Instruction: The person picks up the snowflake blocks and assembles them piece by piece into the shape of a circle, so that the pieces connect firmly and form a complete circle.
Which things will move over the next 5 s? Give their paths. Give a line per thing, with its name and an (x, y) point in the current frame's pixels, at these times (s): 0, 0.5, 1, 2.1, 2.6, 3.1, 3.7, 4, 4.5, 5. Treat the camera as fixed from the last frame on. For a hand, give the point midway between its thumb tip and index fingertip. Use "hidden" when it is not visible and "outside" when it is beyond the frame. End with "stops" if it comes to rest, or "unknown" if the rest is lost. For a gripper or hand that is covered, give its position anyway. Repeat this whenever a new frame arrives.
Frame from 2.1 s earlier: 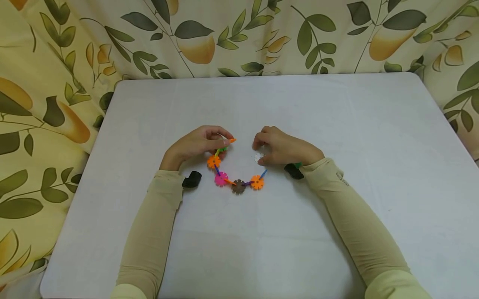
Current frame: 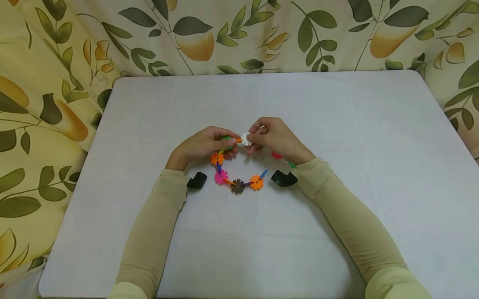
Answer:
multicolored snowflake block chain: (222, 177) (225, 178) (226, 181) (223, 181) (223, 181) (222, 182) (223, 181) (231, 181) (235, 181) (242, 185)
white snowflake block: (246, 139) (245, 140) (244, 140) (225, 137) (227, 137) (227, 137) (232, 138) (237, 136) (242, 136) (243, 139)
pink snowflake block: (276, 154) (276, 154) (276, 154) (276, 154) (277, 153) (276, 149) (269, 135) (260, 132) (253, 137) (250, 139)
left hand: (246, 143) (248, 144) (249, 145) (231, 138) (232, 139) (232, 139) (238, 139) (243, 138) (247, 138) (249, 141)
right hand: (257, 137) (257, 137) (256, 137) (280, 143) (283, 148) (284, 149) (277, 137) (269, 137) (261, 143) (259, 144)

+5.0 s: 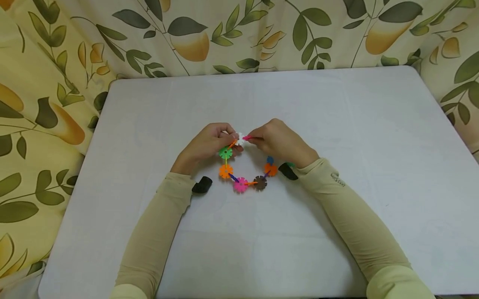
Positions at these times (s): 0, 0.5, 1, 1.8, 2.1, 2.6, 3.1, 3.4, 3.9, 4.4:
white snowflake block: (239, 139) (240, 140) (237, 141) (228, 145) stops
pink snowflake block: (247, 138) (245, 139) (243, 139) (236, 140) stops
dark green snowflake block: (290, 164) (290, 164) (290, 164) (290, 164) (292, 160) (285, 147) (279, 120) (267, 118) (248, 134) (246, 137)
right hand: (257, 143) (257, 143) (255, 141) (294, 147) (299, 160) (294, 144) (288, 119) (275, 116) (255, 132) (253, 135)

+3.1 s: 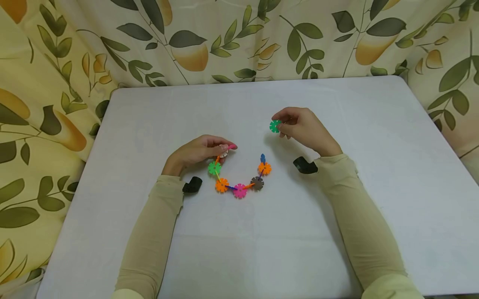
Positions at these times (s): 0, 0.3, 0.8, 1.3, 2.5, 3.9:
multicolored snowflake block chain: (239, 191) (239, 192) (240, 192) (242, 192) (249, 192) (246, 174)
white snowflake block: (224, 152) (224, 151) (225, 151) (225, 152) (229, 151) (215, 145)
dark green snowflake block: (275, 126) (263, 124) (246, 139) (244, 143) (243, 144) (227, 131)
left hand: (240, 149) (240, 149) (241, 151) (242, 151) (245, 150) (231, 138)
right hand: (284, 125) (271, 123) (253, 138) (251, 141) (250, 142) (255, 143)

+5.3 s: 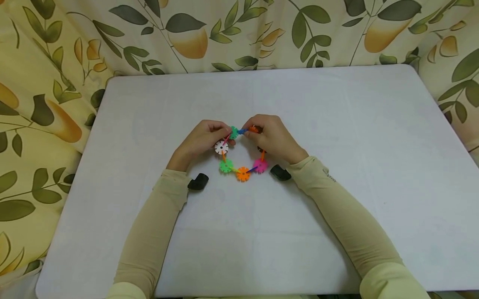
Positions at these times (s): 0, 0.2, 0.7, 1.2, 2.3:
multicolored snowflake block chain: (259, 166) (259, 167) (258, 168) (256, 166) (245, 150)
white snowflake block: (222, 147) (221, 148) (221, 148) (223, 144) (234, 116)
pink snowflake block: (228, 138) (227, 139) (227, 139) (228, 135) (242, 115)
dark green snowflake block: (234, 133) (233, 133) (236, 134) (237, 130) (251, 115)
left hand: (241, 134) (241, 134) (242, 135) (243, 130) (231, 125)
right hand: (253, 133) (253, 134) (252, 136) (253, 133) (270, 117)

